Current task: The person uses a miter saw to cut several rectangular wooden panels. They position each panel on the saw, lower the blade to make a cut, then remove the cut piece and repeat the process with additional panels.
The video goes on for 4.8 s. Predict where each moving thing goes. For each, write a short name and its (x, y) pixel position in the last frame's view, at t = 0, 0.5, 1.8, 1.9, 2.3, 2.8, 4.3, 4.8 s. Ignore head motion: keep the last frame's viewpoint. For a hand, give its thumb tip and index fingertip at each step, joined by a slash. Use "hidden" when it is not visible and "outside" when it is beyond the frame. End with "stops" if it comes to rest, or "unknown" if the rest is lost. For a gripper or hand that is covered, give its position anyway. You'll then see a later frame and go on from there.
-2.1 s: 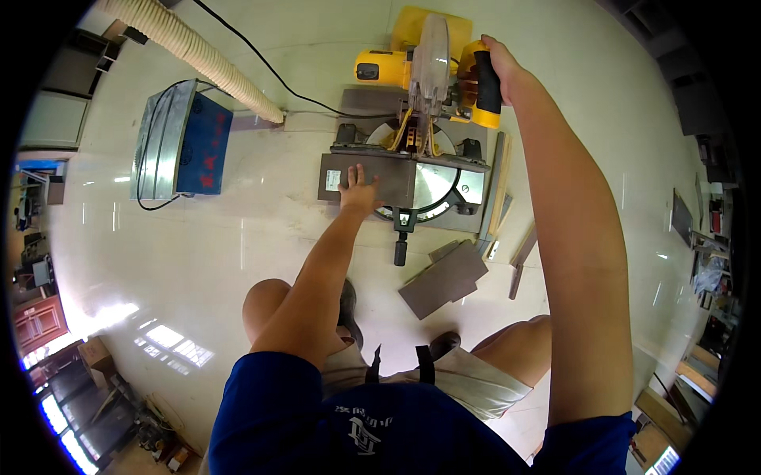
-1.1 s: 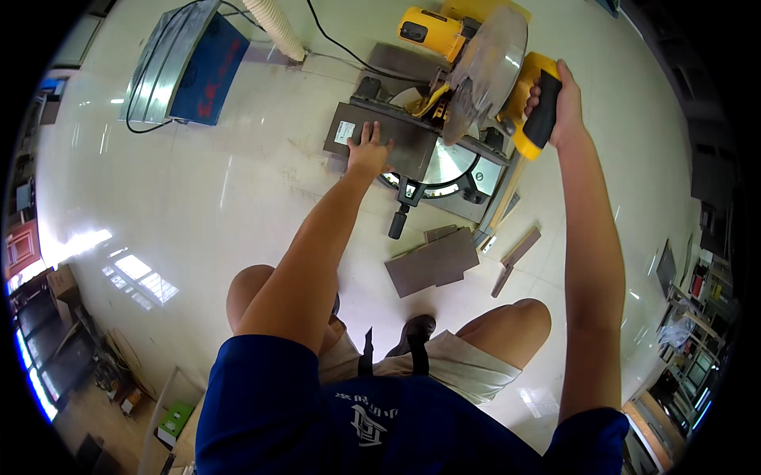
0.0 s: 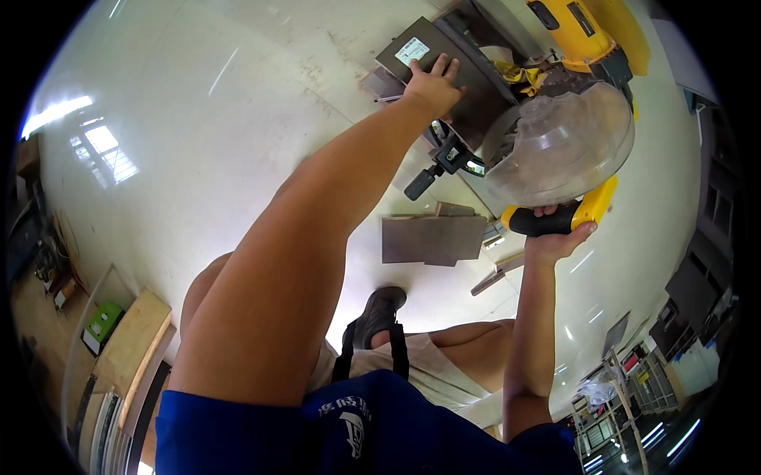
yellow miter saw head with clear guard: (564, 128) (557, 126) (553, 129) (552, 131) (547, 129) (544, 132) (535, 134) (534, 133)
right hand: (600, 229)/(563, 203) (591, 229)/(574, 192) (574, 232)/(572, 197) (573, 232)/(572, 197) (571, 230)/(571, 192) (567, 230)/(563, 190) (541, 233)/(554, 194) (540, 232)/(553, 193)

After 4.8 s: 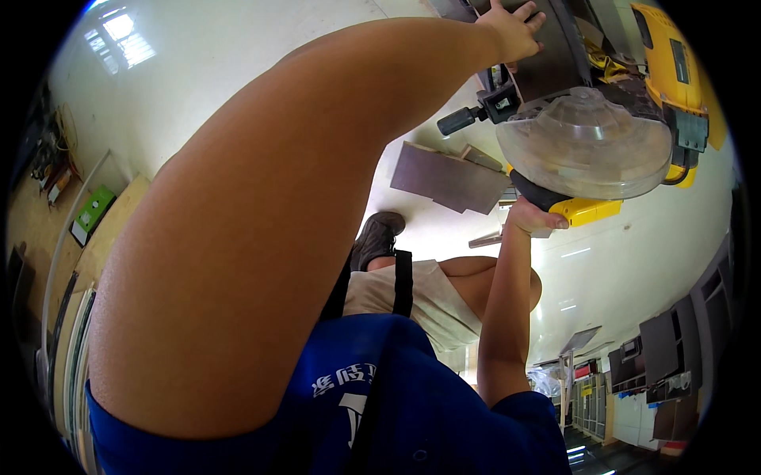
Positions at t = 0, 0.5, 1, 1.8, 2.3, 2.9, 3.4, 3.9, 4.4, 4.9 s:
yellow miter saw head with clear guard: (594, 126) (594, 125) (599, 122) (613, 127) (621, 131) (633, 139) (632, 139) (632, 139) stops
dark brown panel with white label: (535, 38) (529, 35) (523, 28) (523, 35) stops
left hand: (512, 65)/(538, 46) (517, 60)/(538, 45) (512, 61)/(541, 46) (512, 66)/(540, 51) (510, 69)/(539, 50) (511, 48)/(536, 52) (514, 46)/(535, 51) stops
right hand: (564, 224)/(588, 191) (561, 222)/(588, 194) (572, 227)/(569, 180) (604, 242)/(594, 191) (626, 248)/(603, 202) (635, 251)/(607, 210) (636, 251)/(612, 207) (636, 253)/(611, 208) (629, 251)/(609, 203) (625, 251)/(610, 199)

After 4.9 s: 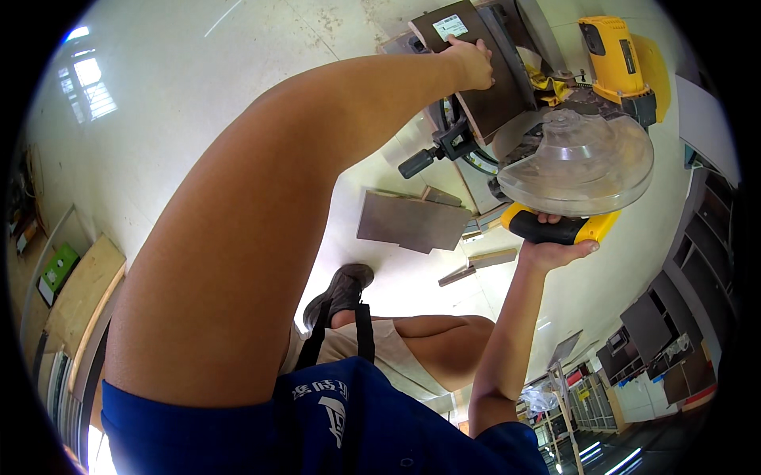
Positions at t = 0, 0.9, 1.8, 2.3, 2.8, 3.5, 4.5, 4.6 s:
yellow miter saw head with clear guard: (584, 144) (579, 143) (571, 141) (566, 139) (563, 138) (564, 138) (577, 140) (578, 140)
right hand: (603, 249)/(578, 206) (597, 249)/(578, 204) (581, 248)/(568, 205) (568, 248)/(561, 202) (562, 247)/(560, 203) (557, 243)/(557, 205) (561, 216)/(578, 213) (563, 216)/(580, 213)

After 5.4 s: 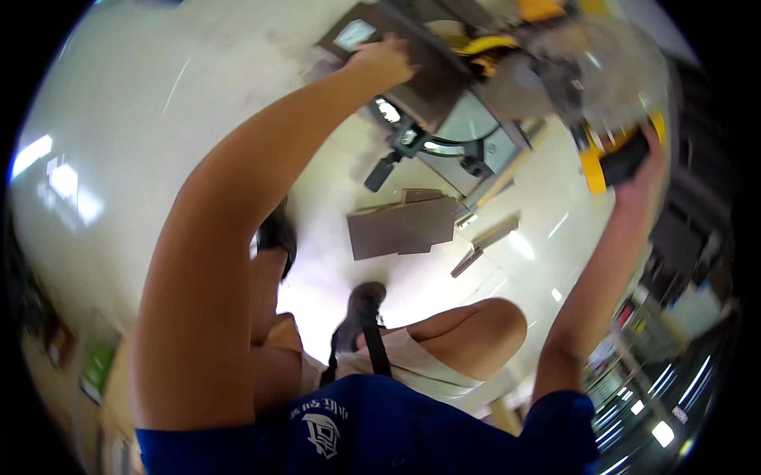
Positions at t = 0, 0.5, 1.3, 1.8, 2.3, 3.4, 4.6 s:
dark brown panel with white label: (398, 62) (398, 67) (406, 67) (456, 202) (469, 245) (368, 131) (412, 226)
left hand: (381, 77)/(415, 65) (364, 86)/(411, 67) (363, 72)/(399, 61) (388, 170)/(412, 151) (413, 235)/(426, 201) (328, 112)/(332, 91) (399, 200)/(402, 187)
right hand: (641, 117)/(634, 108) (644, 63)/(626, 63) (447, 241)/(452, 226) (477, 217)/(503, 184) (486, 235)/(501, 197) (439, 202)/(438, 195) (407, 247)/(397, 245)

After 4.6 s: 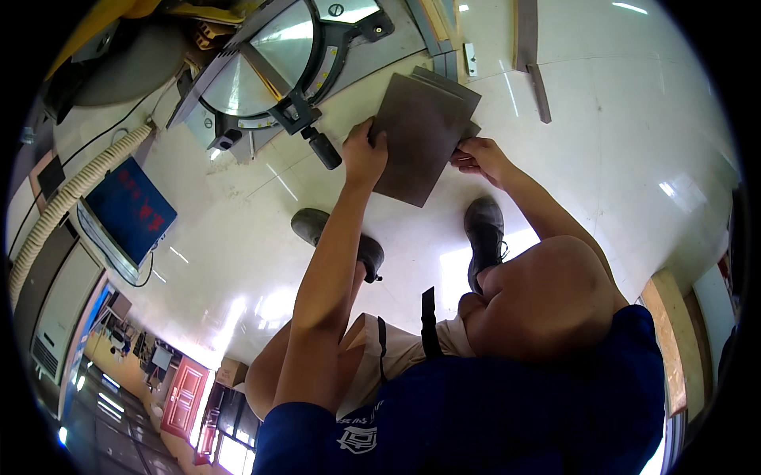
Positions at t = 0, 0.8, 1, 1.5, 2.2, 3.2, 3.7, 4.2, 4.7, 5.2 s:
dark brown panel with white label: (416, 138) (414, 183) (408, 196) (411, 190) (404, 190) stops
long dark brown panel: (458, 101) (458, 139) (471, 136) (419, 147) (213, 216) (205, 160) (220, 120) (172, 161) (173, 154) (173, 152)
short dark brown panel: (430, 81) (411, 178) (395, 181) hidden hidden hidden hidden hidden hidden hidden
left hand: (382, 132)/(373, 119) (401, 202)/(397, 193) (395, 212)/(392, 204) (392, 201)/(388, 201) (258, 184)/(282, 164) (197, 182)/(205, 176) (203, 133)/(201, 148) (206, 130)/(201, 137) stops
right hand: (462, 145)/(455, 150) (487, 169)/(485, 167) (519, 156)/(517, 154) (500, 118)/(489, 101) (292, 140)/(300, 130) (290, 84)/(267, 69) (317, 98)/(286, 78) (296, 103)/(278, 72) (292, 95)/(275, 71) (292, 96)/(275, 71)

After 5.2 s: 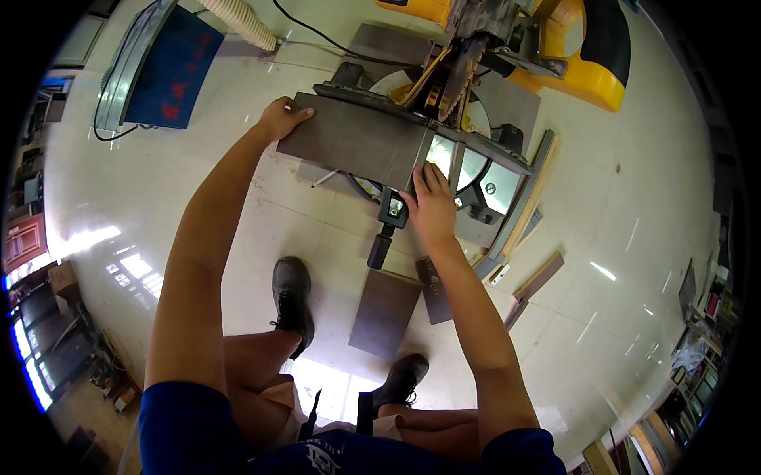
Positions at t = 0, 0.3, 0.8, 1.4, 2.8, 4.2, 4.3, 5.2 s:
yellow miter saw head with clear guard: (499, 36) (499, 36) (499, 36) (499, 36) (499, 36) (504, 129) stops
left hand: (312, 112)/(292, 109) (313, 112)/(294, 108) (330, 124)/(332, 88) (369, 184)/(394, 148) (363, 186)/(387, 151) (384, 162)/(403, 146) (384, 161)/(402, 146) (376, 171)/(401, 147)
right hand: (405, 193)/(420, 168) (406, 194)/(420, 168) (407, 194)/(420, 168) (405, 196)/(420, 169) (635, 107)/(614, 85) (513, 252)/(518, 223) (508, 255)/(516, 224) (511, 259)/(516, 224)

